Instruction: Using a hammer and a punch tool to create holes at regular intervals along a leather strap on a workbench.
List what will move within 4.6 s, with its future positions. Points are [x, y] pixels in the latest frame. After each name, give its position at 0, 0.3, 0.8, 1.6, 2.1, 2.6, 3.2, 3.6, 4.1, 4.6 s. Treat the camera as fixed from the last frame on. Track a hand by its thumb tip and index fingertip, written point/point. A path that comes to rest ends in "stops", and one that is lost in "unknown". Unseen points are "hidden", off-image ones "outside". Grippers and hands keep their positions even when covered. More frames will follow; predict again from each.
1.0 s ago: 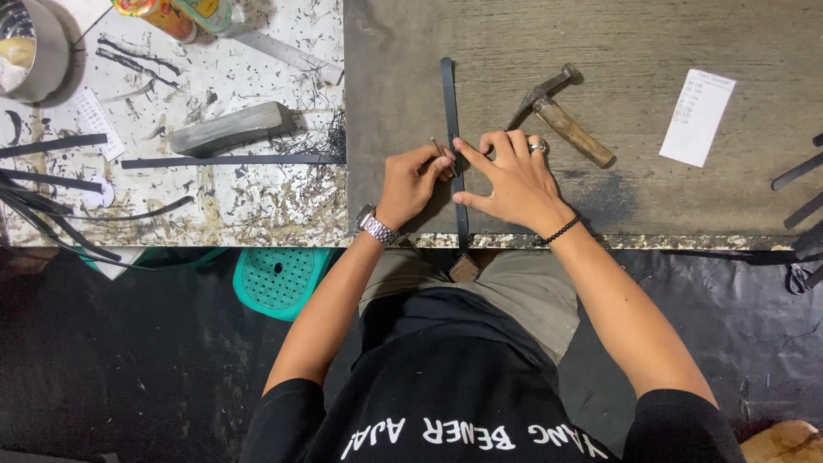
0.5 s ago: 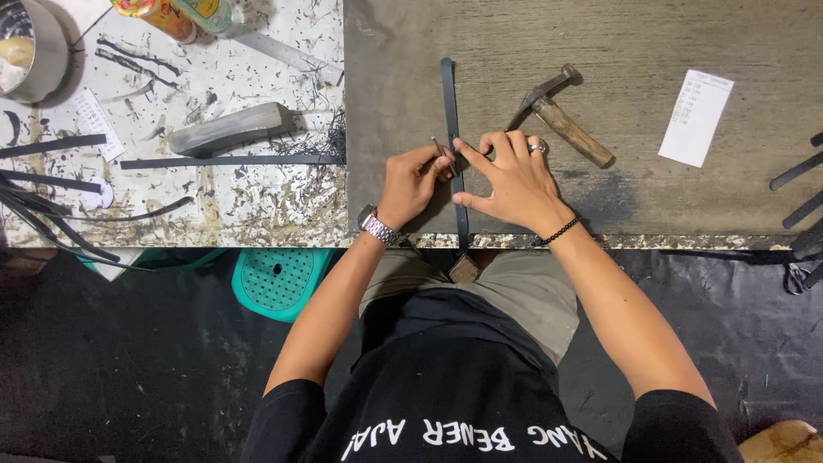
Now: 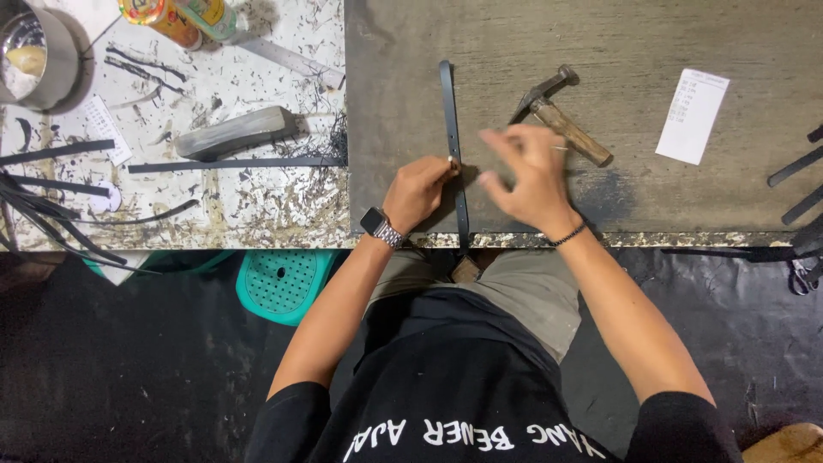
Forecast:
wooden-handled hammer: [553, 116] [557, 122] [527, 179] [558, 112] stops
thin metal hole punch: [454, 165] [455, 165] [456, 167] [456, 165] [449, 160] [434, 153] [448, 156] [448, 157] [448, 156] [457, 158]
black leather strap with holes: [455, 158] [455, 158] [455, 158] [455, 158] [454, 166] [459, 143] stops
left hand: [447, 172]/[453, 173] [449, 171]/[457, 173] [445, 172]/[456, 173] [451, 173]/[459, 168] [442, 140]/[446, 153] [437, 152]/[441, 148] [452, 156]/[455, 158] [452, 156]/[456, 160] [451, 156]/[457, 158] [457, 164]/[460, 167]
right hand: [490, 169]/[490, 131] [556, 141]/[577, 131] [508, 202]/[527, 189] [550, 138]/[575, 120] [457, 211]/[458, 169] [460, 195]/[463, 150] [457, 202]/[461, 151] [457, 202]/[461, 151] [457, 203]/[462, 150] [473, 179]/[486, 127]

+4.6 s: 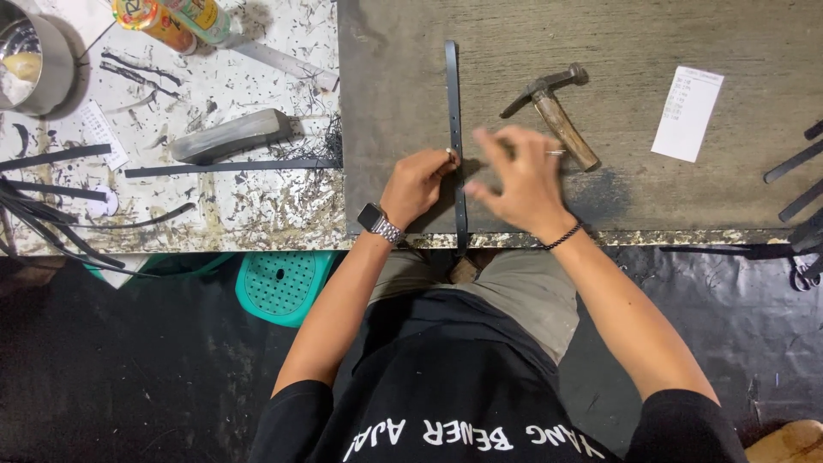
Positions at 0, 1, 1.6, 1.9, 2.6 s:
wooden-handled hammer: [553, 113] [500, 178] [552, 124] stops
left hand: [452, 164]/[455, 167] [448, 171]/[461, 167] [457, 172]/[461, 166] [459, 168]/[461, 166] [440, 144]/[449, 157]
right hand: [469, 178]/[481, 125] [498, 201]/[515, 201] [539, 147]/[568, 143] [472, 182]/[483, 151] [459, 205]/[461, 167]

